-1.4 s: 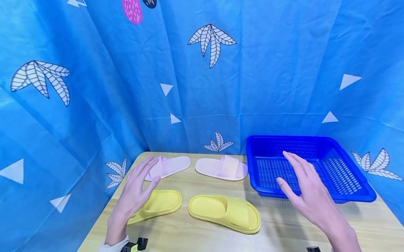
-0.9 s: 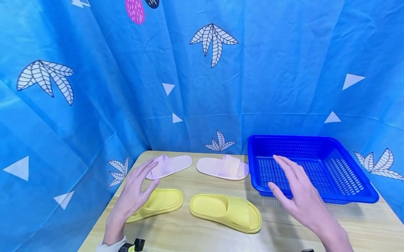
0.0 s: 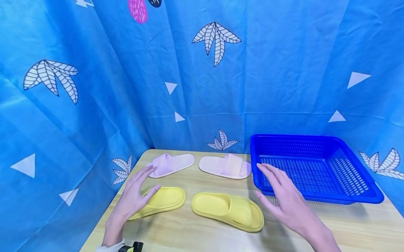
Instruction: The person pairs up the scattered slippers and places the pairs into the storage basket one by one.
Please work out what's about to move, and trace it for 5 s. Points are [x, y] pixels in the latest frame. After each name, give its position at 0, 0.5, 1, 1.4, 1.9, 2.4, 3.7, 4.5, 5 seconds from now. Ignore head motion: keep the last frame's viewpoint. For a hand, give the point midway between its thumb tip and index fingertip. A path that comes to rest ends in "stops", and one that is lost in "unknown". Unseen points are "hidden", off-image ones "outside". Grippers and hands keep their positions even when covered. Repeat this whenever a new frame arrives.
left hand: [155, 178] [152, 183] [151, 187] [151, 191] [152, 195] [151, 198] [152, 201] [151, 200] [151, 195]
right hand: [254, 180] [246, 188] [239, 192] [236, 197] [231, 203] [228, 208] [229, 212] [228, 212] [230, 208]

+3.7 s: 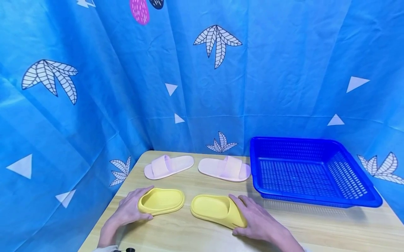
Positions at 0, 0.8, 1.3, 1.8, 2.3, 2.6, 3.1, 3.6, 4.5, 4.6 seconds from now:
yellow slipper: [155, 202] [155, 202] [155, 197] [159, 192] [167, 182] [172, 178] [178, 173] [184, 167] [197, 161] [198, 161]
yellow slipper: [227, 212] [226, 212] [226, 208] [229, 203] [239, 191] [249, 184] [265, 177] [278, 171] [283, 172] [282, 171]
left hand: [150, 203] [150, 202] [150, 198] [155, 191] [162, 182] [167, 177] [173, 173] [178, 168] [188, 163] [188, 163]
right hand: [229, 214] [228, 214] [230, 211] [236, 206] [251, 196] [261, 191] [277, 184] [291, 180] [298, 179] [297, 179]

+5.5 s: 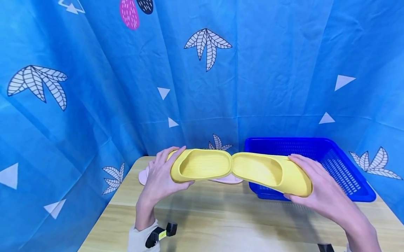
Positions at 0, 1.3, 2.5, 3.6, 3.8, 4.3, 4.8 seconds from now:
yellow slipper: [196, 165] [205, 167] [211, 169] [217, 171] [218, 171] [220, 172] [222, 173]
yellow slipper: [271, 172] [265, 174] [258, 175] [257, 176] [258, 176] [261, 176] [261, 178]
left hand: [187, 166] [195, 168] [201, 170] [207, 171] [208, 171] [209, 172] [212, 174]
right hand: [285, 179] [278, 179] [272, 180] [270, 180] stops

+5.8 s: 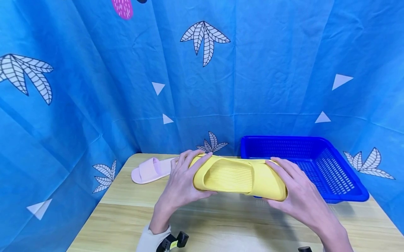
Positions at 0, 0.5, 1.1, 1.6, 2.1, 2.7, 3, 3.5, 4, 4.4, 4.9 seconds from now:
yellow slipper: [221, 174] [223, 176] [224, 176] [225, 177] [225, 178] [224, 178] [225, 178] [226, 179] stops
left hand: [211, 175] [215, 176] [216, 177] [217, 177] [216, 178] [216, 179] [218, 179] [219, 180] [222, 180] stops

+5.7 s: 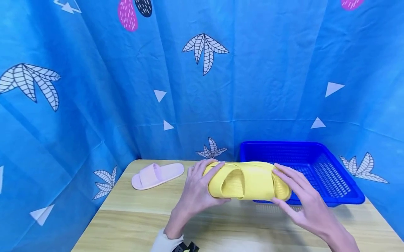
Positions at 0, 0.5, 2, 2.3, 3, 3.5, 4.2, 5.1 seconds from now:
yellow slipper: [234, 181] [232, 180] [232, 179] [232, 179] [239, 176] [247, 170] [265, 158] [281, 161]
yellow slipper: [254, 181] [252, 179] [252, 179] [252, 179] [260, 174] [269, 167] [286, 156] [301, 162]
left hand: [225, 183] [223, 181] [224, 181] [225, 181] [231, 178] [239, 172] [254, 160] [270, 161]
right hand: [272, 187] [293, 187] [302, 197] stops

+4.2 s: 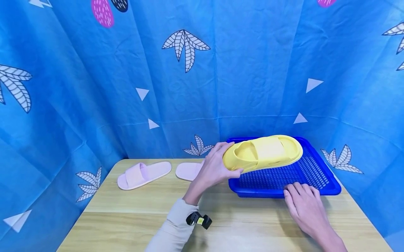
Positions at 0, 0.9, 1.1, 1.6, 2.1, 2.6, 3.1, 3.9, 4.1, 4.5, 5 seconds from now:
yellow slipper: [247, 154] [264, 157] [265, 159] [267, 166] [271, 175] [271, 178] [271, 178] [269, 178] [268, 178] stops
yellow slipper: [267, 152] [282, 157] [283, 159] [285, 167] [288, 177] stops
left hand: [237, 157] [253, 157] [254, 159] [259, 163] [263, 172] [262, 177] [263, 177] [254, 174] [250, 175] [238, 175] [218, 174]

